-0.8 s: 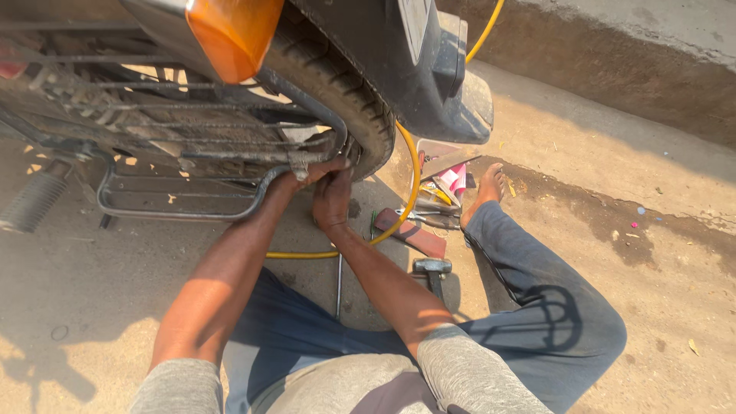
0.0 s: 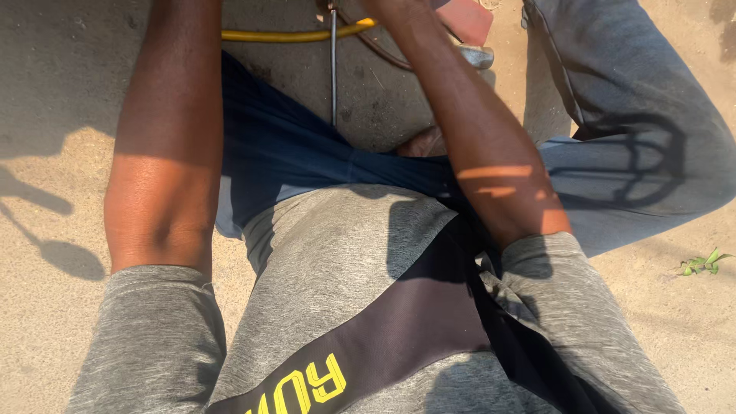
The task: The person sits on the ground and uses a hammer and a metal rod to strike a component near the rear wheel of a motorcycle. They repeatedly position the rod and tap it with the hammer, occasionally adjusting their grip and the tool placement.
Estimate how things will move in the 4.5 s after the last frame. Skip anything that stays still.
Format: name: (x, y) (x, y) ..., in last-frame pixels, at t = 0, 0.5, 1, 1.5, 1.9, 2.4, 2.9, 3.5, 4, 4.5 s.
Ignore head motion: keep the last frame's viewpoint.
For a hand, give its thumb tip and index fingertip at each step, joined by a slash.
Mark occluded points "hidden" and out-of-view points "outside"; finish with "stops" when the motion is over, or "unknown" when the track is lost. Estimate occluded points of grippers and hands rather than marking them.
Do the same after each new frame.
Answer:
metal tire lever rod: hidden (470, 12) outside outside outside outside outside outside outside outside
right hand: outside/(369, 9) outside outside outside outside outside outside outside outside outside

